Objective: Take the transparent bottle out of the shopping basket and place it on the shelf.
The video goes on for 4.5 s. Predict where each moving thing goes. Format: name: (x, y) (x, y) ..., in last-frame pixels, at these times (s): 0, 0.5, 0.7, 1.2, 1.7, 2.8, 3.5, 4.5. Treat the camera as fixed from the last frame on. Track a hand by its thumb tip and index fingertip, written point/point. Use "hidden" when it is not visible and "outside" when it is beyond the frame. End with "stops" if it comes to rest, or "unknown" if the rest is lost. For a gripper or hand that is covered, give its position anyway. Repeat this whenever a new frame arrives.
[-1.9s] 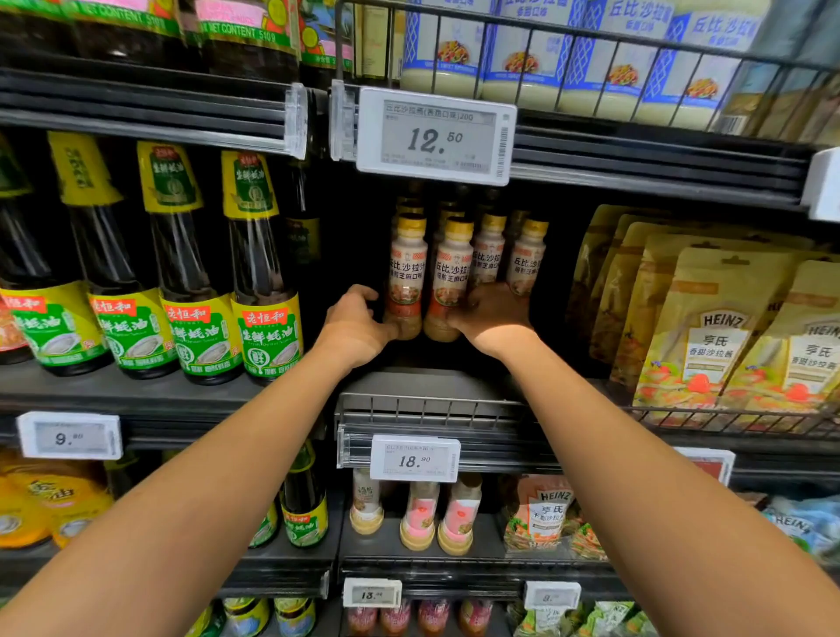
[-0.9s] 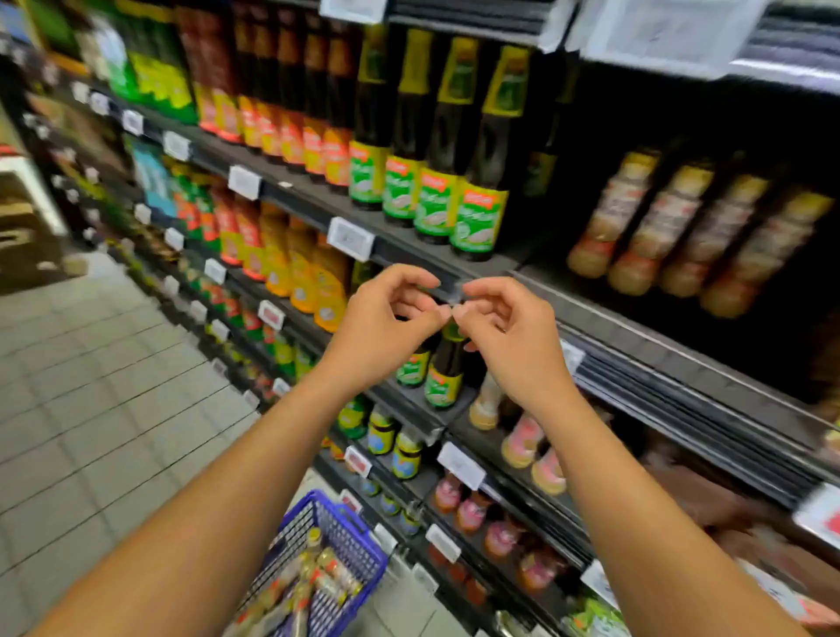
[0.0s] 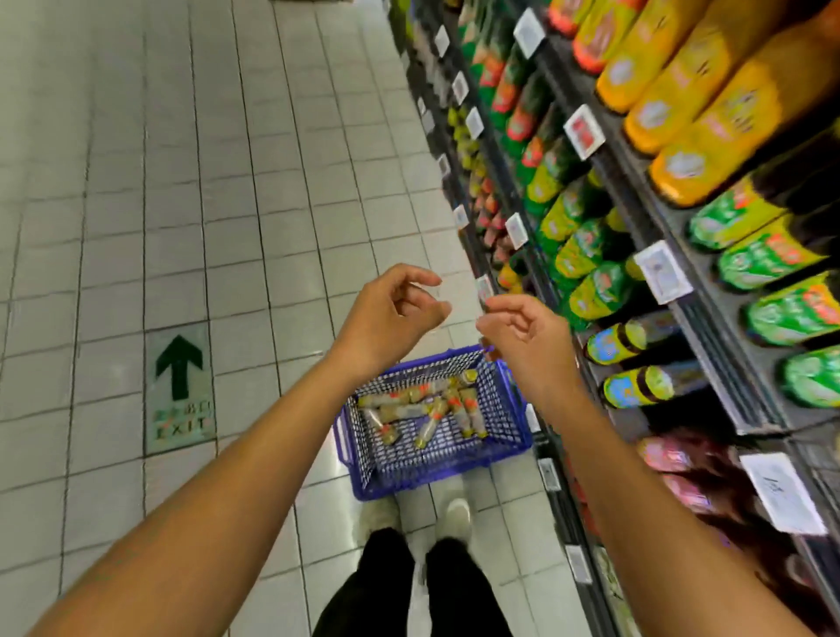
yellow-capped sesame dressing bottle: (381, 424) (381, 424) (381, 424) (381, 424) (375, 419) (432, 378) (532, 341) hidden
yellow-capped sesame dressing bottle: (430, 424) (430, 424) (430, 424) (430, 424) (426, 428) (458, 397) (568, 372) hidden
left hand: (447, 307)/(440, 286) (403, 386)/(401, 374) (402, 411)/(401, 404) (389, 435)/(378, 435) (391, 427)/(380, 429) (434, 400)/(435, 393) (523, 376)/(520, 353) unknown
right hand: (481, 320)/(484, 305) (464, 379)/(464, 374) (463, 399)/(462, 395) (443, 424)/(442, 415) (438, 417)/(424, 406) (455, 394)/(454, 415) (539, 391)/(545, 380) unknown

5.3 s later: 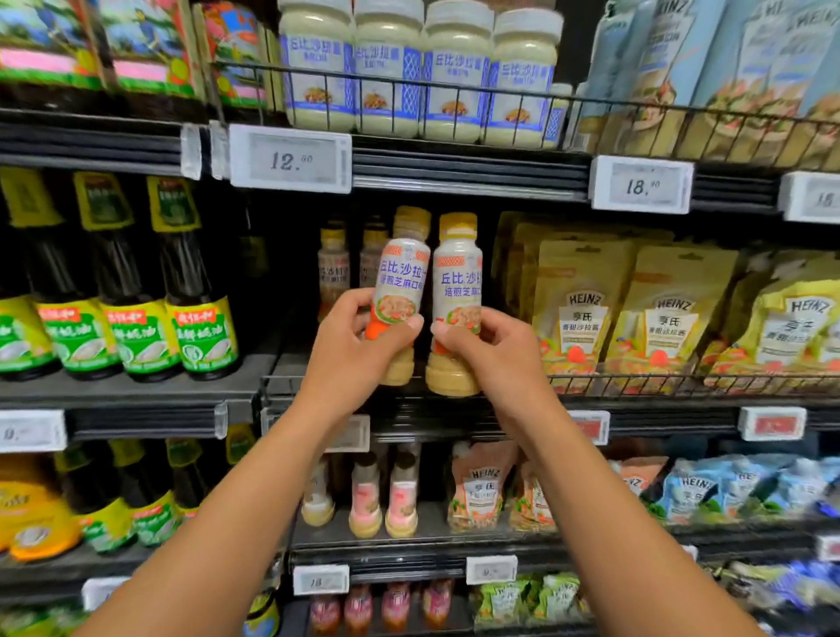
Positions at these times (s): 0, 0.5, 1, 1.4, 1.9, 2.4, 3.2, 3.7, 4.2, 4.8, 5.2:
yellow-capped sesame dressing bottle: (399, 294) (411, 295) (410, 307) (411, 307) (411, 288) (411, 281) stops
yellow-capped sesame dressing bottle: (455, 305) (461, 301) (455, 312) (454, 312) (449, 297) (448, 287) (448, 286) (452, 279) stops
left hand: (418, 320)/(395, 297) (432, 318)/(407, 294) (429, 333)/(395, 309) (420, 362)/(383, 356) (398, 331)/(390, 319) (400, 312)/(396, 311) (412, 318)/(388, 317) (398, 308)/(390, 312) (399, 304)/(395, 311) (268, 368)/(267, 374) outside
right hand: (437, 327)/(435, 321) (439, 323)/(447, 316) (433, 337)/(450, 329) (438, 352)/(464, 332) (451, 335)/(462, 320) (435, 320)/(452, 302) (442, 308)/(461, 307) (435, 307)/(438, 308) (432, 302)/(440, 298) (303, 365)/(305, 360) (15, 516)/(21, 509)

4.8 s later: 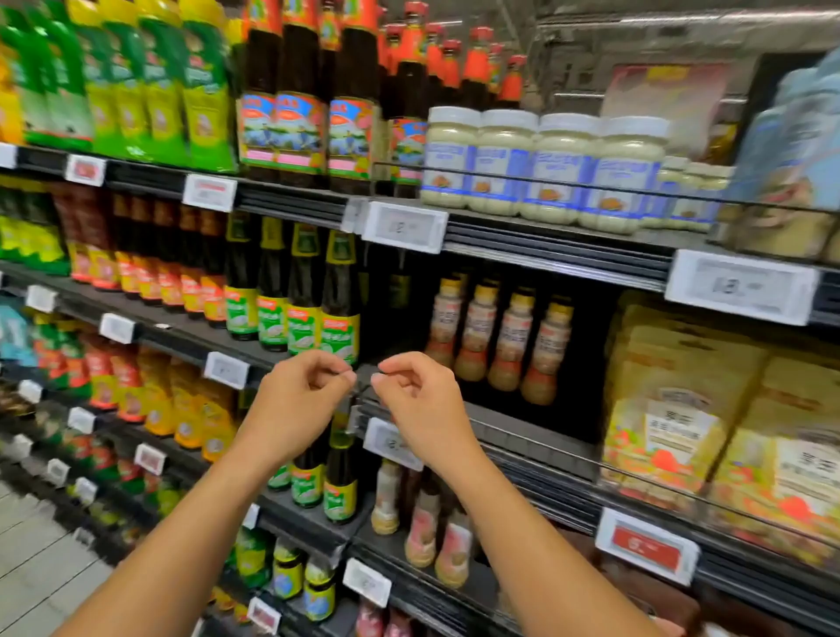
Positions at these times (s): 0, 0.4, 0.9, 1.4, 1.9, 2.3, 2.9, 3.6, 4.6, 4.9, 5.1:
yellow-capped sesame dressing bottle: hidden hidden outside outside outside outside outside outside outside (265, 567) (302, 517)
yellow-capped sesame dressing bottle: hidden hidden outside outside outside outside outside outside outside (321, 578) (363, 529)
left hand: (353, 370)/(350, 375) (171, 405)/(176, 406) outside outside outside outside outside outside outside/(233, 632) (285, 577)/(300, 563) (321, 525)/(339, 506)
right hand: (374, 376)/(377, 372) (197, 411)/(201, 409) (63, 534)/(62, 533) outside outside outside outside outside outside/(255, 629) (292, 583)/(314, 567) (334, 528)/(358, 515)

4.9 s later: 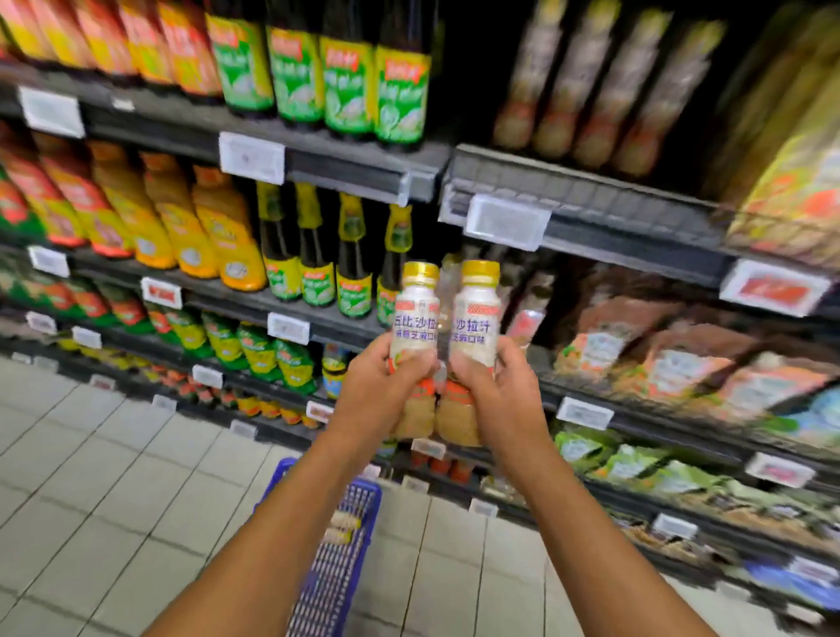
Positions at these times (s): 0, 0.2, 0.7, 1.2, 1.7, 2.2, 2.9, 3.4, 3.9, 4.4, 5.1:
yellow-capped sesame dressing bottle: (415, 348) (481, 285) (632, 150) (740, 142) (684, 142) (546, 53) (533, 85) (532, 92) (529, 88) stops
yellow-capped sesame dressing bottle: (470, 352) (541, 295) (684, 182) (767, 185) (720, 179) (628, 84) (582, 112) (581, 114) (574, 116) (573, 113) (571, 108)
left hand: (432, 356)/(432, 345) (498, 294)/(493, 279) (663, 161)/(635, 147) (762, 153)/(730, 137) (706, 152)/(683, 138) (559, 62)/(546, 48) (537, 118)/(538, 81) (529, 157)/(508, 113) (521, 154)/(506, 114) (517, 153)/(506, 113) (522, 147)/(503, 107)
right hand: (448, 358)/(459, 345) (517, 294)/(532, 281) (664, 177)/(675, 158) (770, 175)/(753, 150) (708, 172)/(719, 149) (616, 74)/(619, 69) (562, 108)/(570, 125) (548, 150)/(568, 151) (555, 159)/(576, 140) (552, 157)/(569, 139) (562, 155)/(575, 146)

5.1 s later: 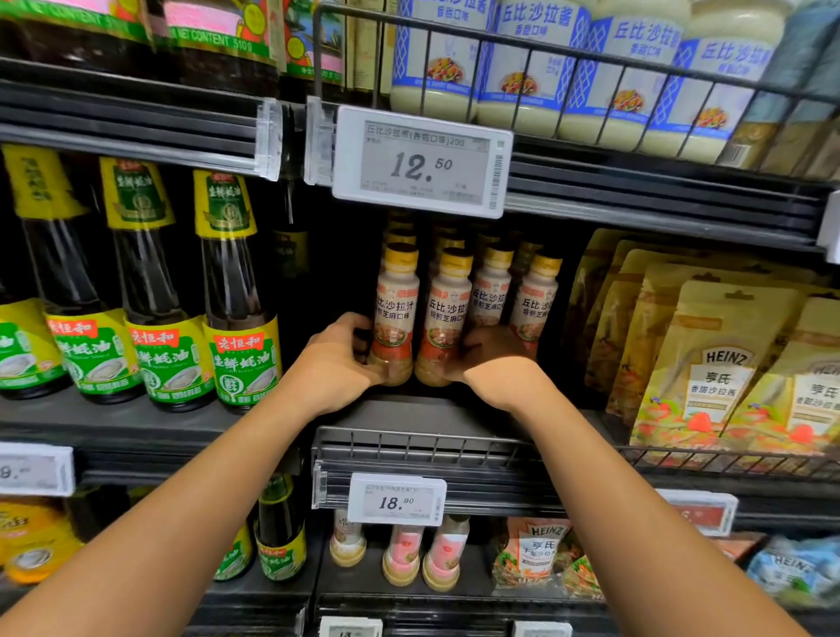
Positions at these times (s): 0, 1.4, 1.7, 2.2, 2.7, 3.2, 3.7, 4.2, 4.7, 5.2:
left hand: (402, 372)/(375, 325) outside outside outside outside outside outside outside outside outside
right hand: (445, 370)/(456, 351) outside outside outside outside outside outside outside outside outside

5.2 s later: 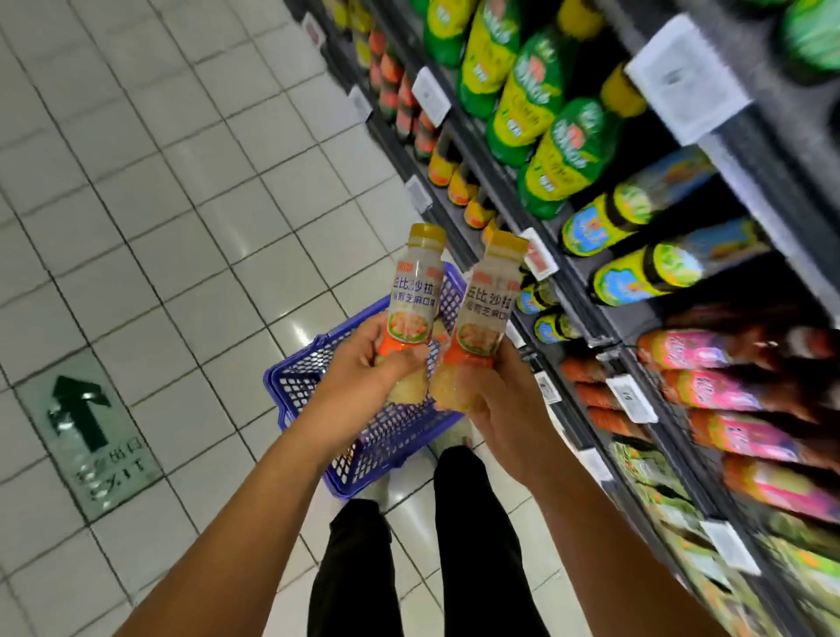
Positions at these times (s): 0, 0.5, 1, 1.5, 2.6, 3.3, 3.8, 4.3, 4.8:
yellow-capped sesame dressing bottle: (411, 313) outside hidden hidden hidden hidden hidden hidden hidden
yellow-capped sesame dressing bottle: (479, 322) outside hidden hidden hidden hidden hidden hidden hidden
left hand: (425, 351)/(425, 320) outside unknown
right hand: (454, 374)/(450, 337) outside unknown

